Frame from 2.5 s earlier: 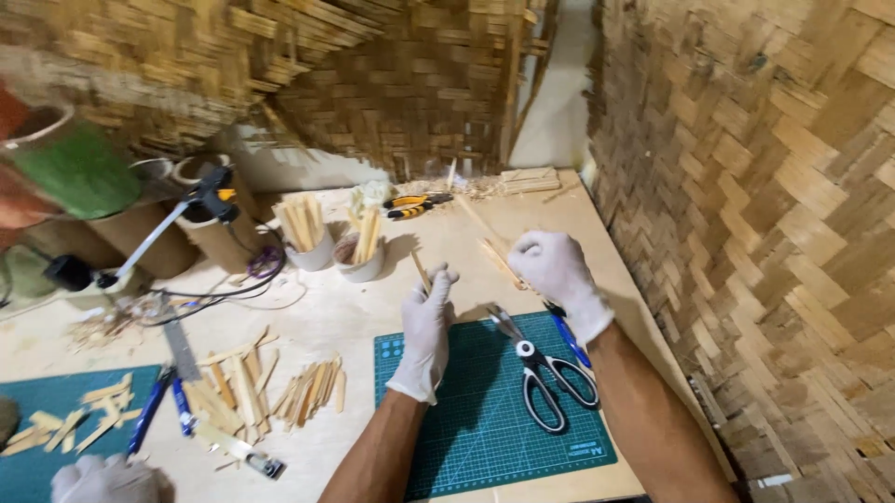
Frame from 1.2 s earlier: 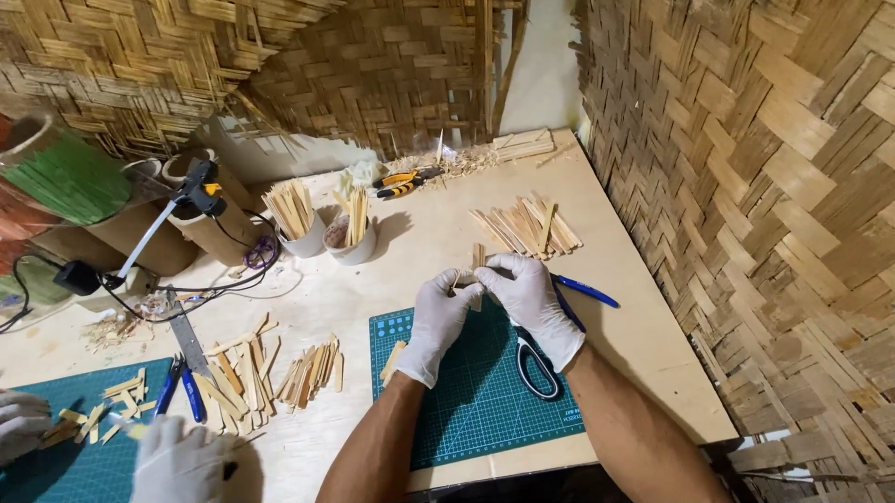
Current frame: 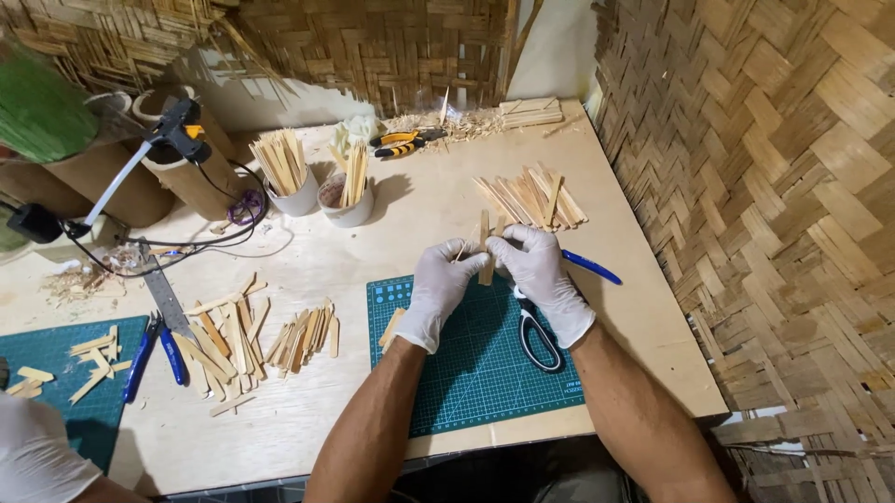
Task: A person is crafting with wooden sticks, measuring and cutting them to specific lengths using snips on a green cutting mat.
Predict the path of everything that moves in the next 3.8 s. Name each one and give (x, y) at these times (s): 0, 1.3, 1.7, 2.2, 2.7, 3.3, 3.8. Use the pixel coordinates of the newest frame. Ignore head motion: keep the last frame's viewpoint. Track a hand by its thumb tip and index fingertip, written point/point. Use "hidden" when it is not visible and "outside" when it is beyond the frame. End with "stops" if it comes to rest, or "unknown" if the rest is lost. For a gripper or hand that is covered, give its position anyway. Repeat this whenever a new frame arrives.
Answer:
flat wooden template stick: (460, 253) (462, 248) (463, 249) (461, 251) (418, 217) (483, 261) (487, 262)
small stack of long wooden sticks: (487, 247) (482, 244) (486, 246) (488, 252) (449, 237) stops
left hand: (496, 259)/(490, 251) (494, 257)/(483, 249) (493, 257)/(490, 248) (494, 260)/(485, 250) (420, 230)/(428, 224) (487, 261)/(481, 249) (489, 268)/(489, 253)
right hand: (487, 236)/(491, 243) (487, 235)/(484, 242) (483, 237)/(486, 237) (475, 239)/(481, 246) (456, 213)/(466, 226) (488, 255)/(487, 216) (490, 256)/(495, 208)

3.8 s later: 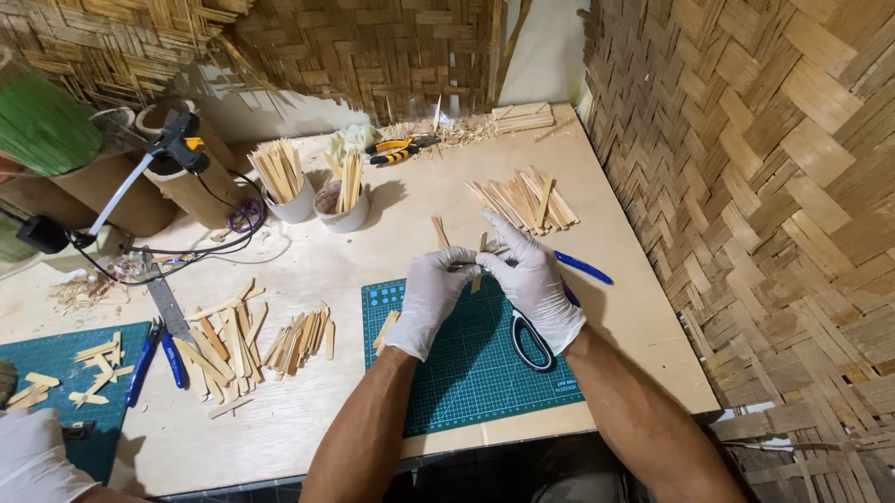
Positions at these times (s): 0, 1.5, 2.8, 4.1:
flat wooden template stick: (478, 263) (472, 262) (397, 205) (448, 231)
small stack of long wooden sticks: (442, 238) (442, 238) (427, 211) (448, 231)
left hand: (481, 269)/(481, 254) (483, 283)/(481, 270) (414, 220)/(410, 208) (475, 250)/(471, 245)
right hand: (480, 257)/(483, 210) (475, 256)/(475, 226) (437, 235)/(431, 235) (467, 255)/(457, 242)

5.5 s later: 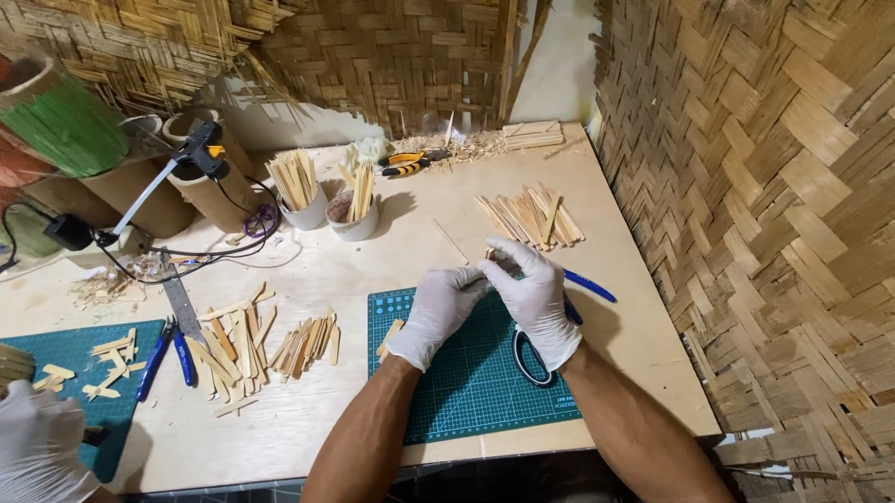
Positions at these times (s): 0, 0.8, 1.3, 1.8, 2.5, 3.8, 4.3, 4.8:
flat wooden template stick: (488, 258) hidden hidden (430, 240) (428, 239) (447, 250) (474, 272) (470, 270)
small stack of long wooden sticks: hidden hidden hidden (450, 241) (447, 234) (446, 250) (474, 272) (470, 270)
left hand: (496, 285)/(498, 271) (488, 293)/(495, 283) (491, 288)/(497, 282) (437, 247)/(435, 235) (439, 243)/(436, 234) (464, 259)/(458, 240) (476, 283)/(477, 270) (477, 290)/(480, 276)
right hand: (480, 262)/(489, 239) (473, 266)/(474, 244) (467, 281)/(469, 256) (470, 262)/(464, 259) (472, 256)/(463, 249) (466, 279)/(460, 267) (460, 286)/(459, 245) (464, 273)/(463, 254)

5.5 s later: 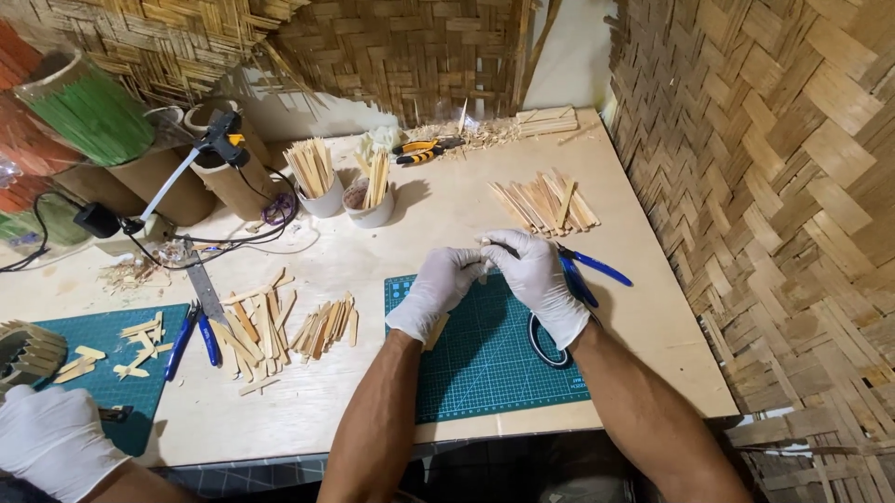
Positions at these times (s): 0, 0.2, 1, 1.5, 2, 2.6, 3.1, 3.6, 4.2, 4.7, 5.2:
flat wooden template stick: (485, 256) (483, 258) (457, 230) (458, 239) (461, 232) (453, 229) (445, 235) (454, 235) (451, 234) (403, 221) (407, 221)
small stack of long wooden sticks: (485, 256) (483, 258) (457, 230) (458, 239) (461, 232) (453, 229) (445, 235) (455, 235) (464, 226) (458, 230) (455, 226)
left hand: (487, 268)/(496, 260) (488, 269)/(494, 260) (472, 232)/(476, 228) (438, 218)/(446, 206) (443, 214)/(451, 202) (459, 230)/(464, 222) (451, 239)/(461, 231) (464, 246)/(461, 236) (463, 244)/(460, 233) (416, 223)/(413, 216) (419, 224)/(417, 217)
right hand: (483, 244)/(482, 232) (483, 246)/(482, 235) (485, 250)/(486, 242) (472, 269)/(475, 259) (471, 264)/(482, 253) (465, 277)/(477, 250) (464, 271)/(463, 264) (470, 269)/(476, 263) (468, 266)/(475, 256) (462, 251)/(466, 258) (460, 249)/(462, 247)

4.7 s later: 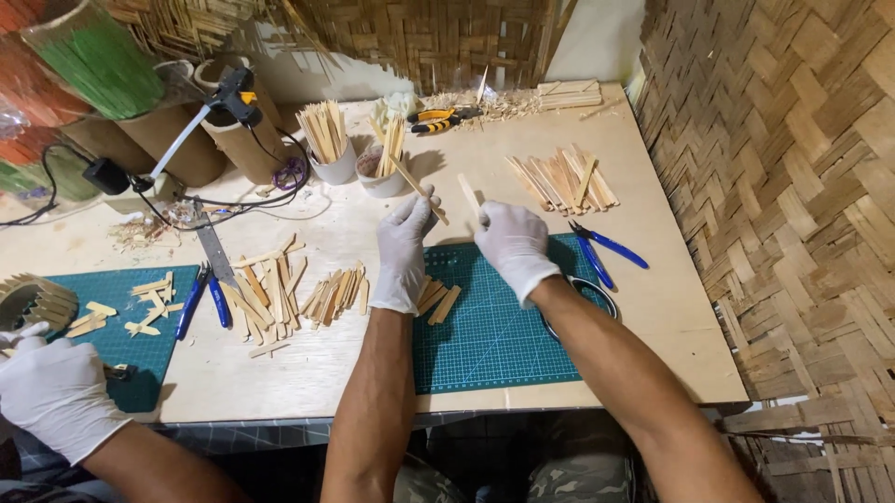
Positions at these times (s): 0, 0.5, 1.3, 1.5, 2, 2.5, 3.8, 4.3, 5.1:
flat wooden template stick: (418, 190) (421, 191) (412, 191) (387, 186) (521, 224) (584, 197) (546, 222) stops
bunch of short cut stick pieces: (436, 300) (436, 300) (436, 300) (436, 300) (436, 300) hidden (384, 299) stops
left hand: (431, 193)/(428, 186) (434, 194)/(432, 187) (421, 190)/(423, 183) (398, 191)/(393, 184) (520, 246)/(517, 237) (451, 311)/(458, 286) (380, 318)/(379, 311) (393, 320)/(389, 321) (393, 315)/(374, 320)
right hand: (475, 224)/(479, 232) (472, 223)/(474, 222) (602, 209)/(608, 205) (590, 201)/(599, 201) (516, 231)/(520, 231) (579, 190)/(581, 199) (541, 212)/(548, 207) (537, 217)/(544, 213) (535, 222)/(540, 215)

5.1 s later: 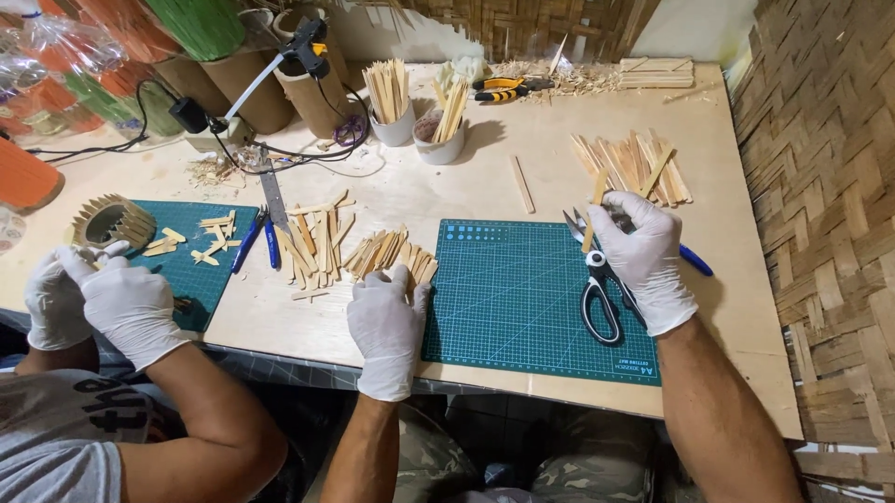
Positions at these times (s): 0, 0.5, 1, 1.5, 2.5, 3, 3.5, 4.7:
flat wooden template stick: (593, 211) (593, 210) (591, 211) (590, 212) (589, 213) (586, 214) (583, 217) (574, 221)
bunch of short cut stick pieces: (415, 264) (419, 268) (422, 264) (428, 263) (443, 271) (439, 280) stops
left hand: (426, 282)/(407, 284) (396, 272)/(402, 258) (423, 274)/(415, 279) (431, 274)/(416, 278) (442, 285)/(436, 280) (415, 275)/(411, 276) (433, 284)/(431, 282) (427, 274)/(434, 275)
right hand: (587, 208)/(595, 201) (589, 205)/(596, 199) (586, 208)/(593, 202) (583, 209)/(590, 202) (579, 209)/(589, 207) (580, 211)/(588, 209) (575, 216)/(582, 212) (571, 219)/(579, 213)

